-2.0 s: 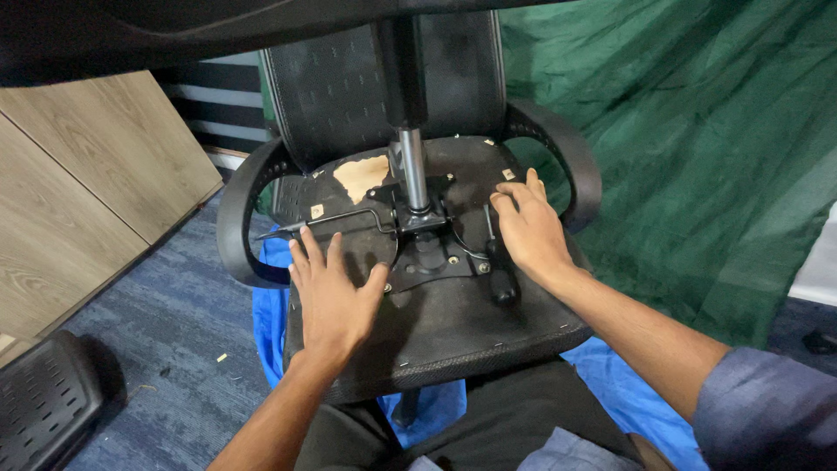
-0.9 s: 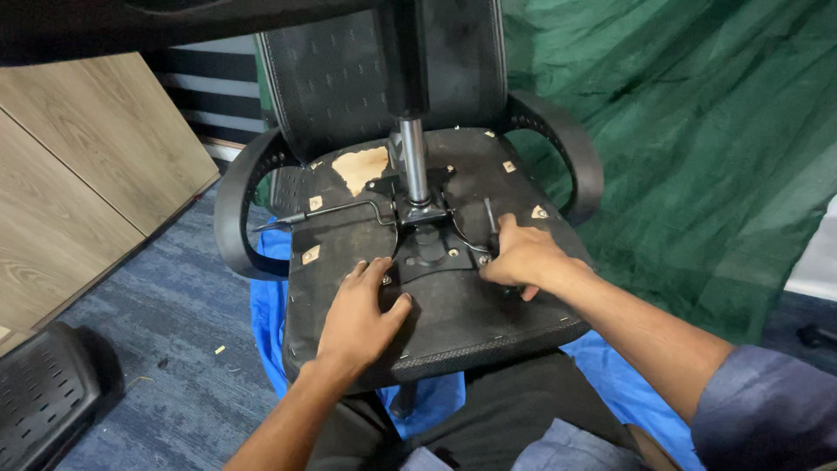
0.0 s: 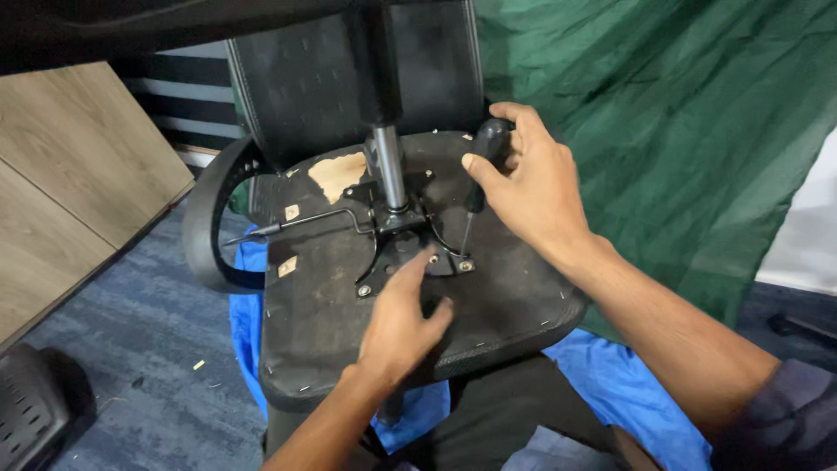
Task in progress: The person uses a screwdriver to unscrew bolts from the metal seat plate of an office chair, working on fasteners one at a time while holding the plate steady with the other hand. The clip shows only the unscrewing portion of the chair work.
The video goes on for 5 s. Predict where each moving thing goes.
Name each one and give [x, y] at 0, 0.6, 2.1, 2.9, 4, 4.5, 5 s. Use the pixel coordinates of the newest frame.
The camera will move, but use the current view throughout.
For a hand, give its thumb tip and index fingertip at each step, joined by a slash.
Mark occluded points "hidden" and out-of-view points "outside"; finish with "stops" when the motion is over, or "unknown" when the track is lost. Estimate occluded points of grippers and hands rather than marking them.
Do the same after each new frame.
black-handled screwdriver: [480, 183] [476, 186] [450, 204] [450, 206] [458, 207] [464, 208] [458, 199]
left hand: [447, 302]/[428, 247] [464, 284]/[458, 263] [454, 275]/[442, 270] [452, 278]/[445, 273] [453, 278]/[444, 273] [456, 278]/[444, 263] [451, 273]/[445, 267]
right hand: [469, 160]/[496, 108] [483, 176]/[475, 110] [460, 190]/[440, 147] [437, 173]/[438, 134] [446, 160]/[450, 150] [456, 168]/[468, 147] [455, 155]/[467, 140]

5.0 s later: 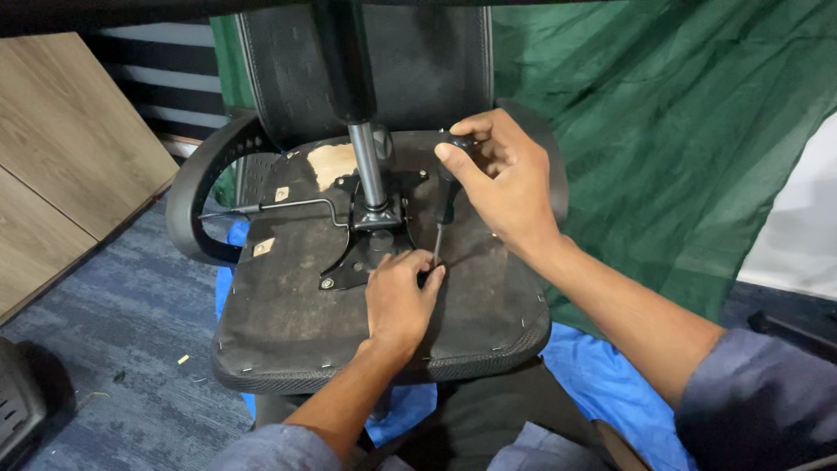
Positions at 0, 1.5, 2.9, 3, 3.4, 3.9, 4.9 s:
right hand: [445, 152]/[457, 139] [428, 153]/[445, 138] [437, 150]/[457, 137] [444, 141]/[457, 132] [439, 144]/[449, 139] [444, 150]/[438, 134] [440, 149]/[448, 135]

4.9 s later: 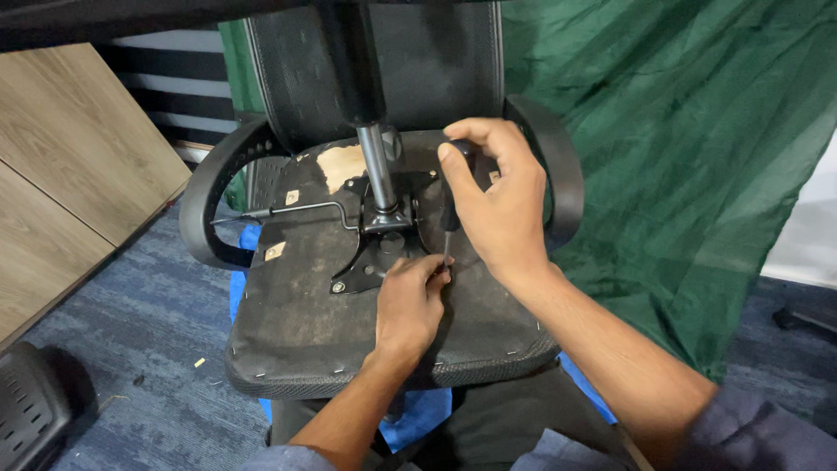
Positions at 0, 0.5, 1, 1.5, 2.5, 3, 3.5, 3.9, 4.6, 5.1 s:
right hand: [446, 150]/[453, 135] [429, 157]/[445, 147] [435, 160]/[456, 151] [452, 147]/[458, 138] [449, 155]/[444, 140] [440, 156]/[438, 148] [436, 166]/[446, 159] [441, 161]/[448, 154] [432, 166]/[436, 152] [447, 156]/[472, 152]

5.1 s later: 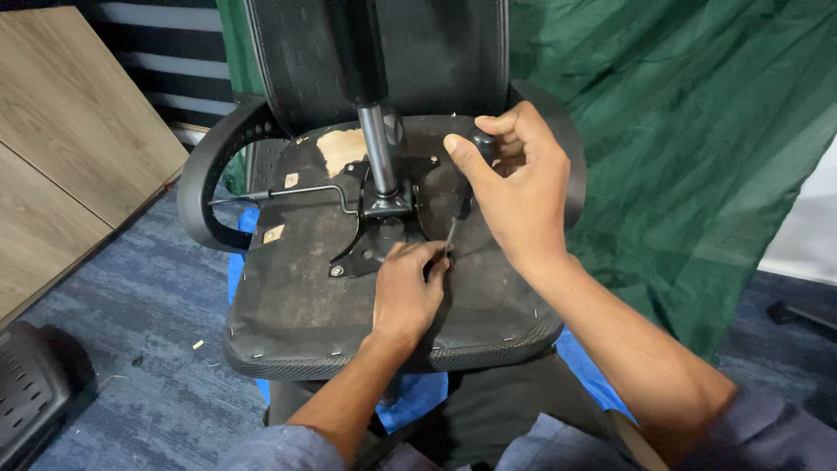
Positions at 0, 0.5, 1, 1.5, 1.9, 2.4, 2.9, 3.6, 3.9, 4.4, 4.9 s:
black-handled screwdriver: [466, 192] [447, 185] [446, 185] [445, 194] [443, 191] [440, 189] [424, 196] [446, 188] [451, 190] [441, 179] [439, 187]
right hand: [453, 139]/[478, 135] [449, 135]/[438, 119] [448, 132]/[431, 122] [449, 146]/[435, 135] [448, 140]/[437, 132] [444, 133]/[427, 130] [424, 153]/[405, 149] [428, 148]/[435, 119] [431, 150]/[443, 123] [435, 136]/[427, 111] [425, 154]/[425, 122]

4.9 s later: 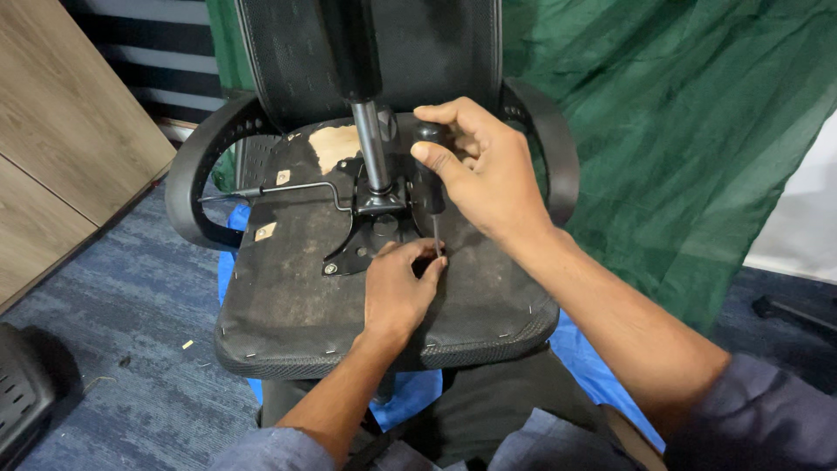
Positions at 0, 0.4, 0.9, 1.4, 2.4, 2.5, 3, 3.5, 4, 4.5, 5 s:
black-handled screwdriver: [433, 184] [443, 184] [429, 191] [436, 184] [441, 182] [441, 182] [442, 185] [450, 185] [447, 183] stops
right hand: [419, 151]/[420, 119] [422, 141]/[447, 120] [411, 160]/[410, 134] [429, 142]/[424, 122] [437, 133]/[441, 106] [441, 138]/[436, 120] [442, 135]/[435, 123] [458, 140]/[455, 121] [450, 134]/[440, 118] [448, 133]/[443, 120] [443, 142]/[435, 125]

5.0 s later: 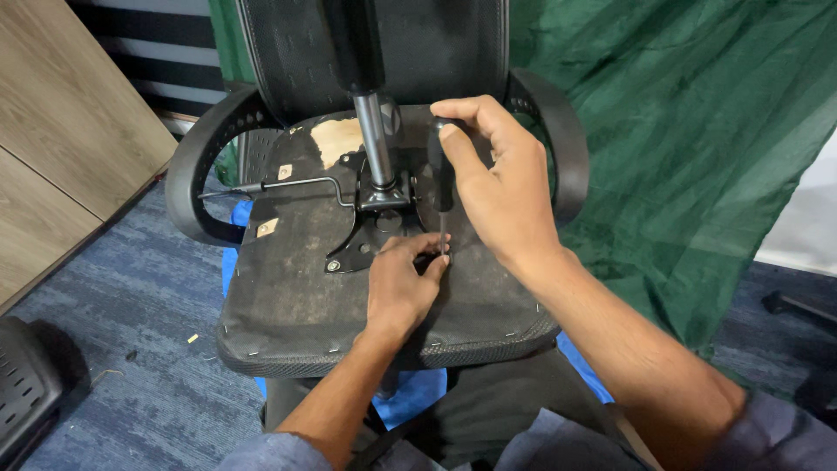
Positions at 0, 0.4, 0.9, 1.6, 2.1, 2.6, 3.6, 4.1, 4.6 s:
right hand: [446, 136]/[438, 118] [454, 142]/[441, 129] [453, 134]/[449, 108] [417, 143]/[438, 127] [427, 132]/[439, 124] [434, 132]/[441, 113] [431, 135]/[446, 125] [426, 136]/[439, 121] [438, 129]/[448, 115]

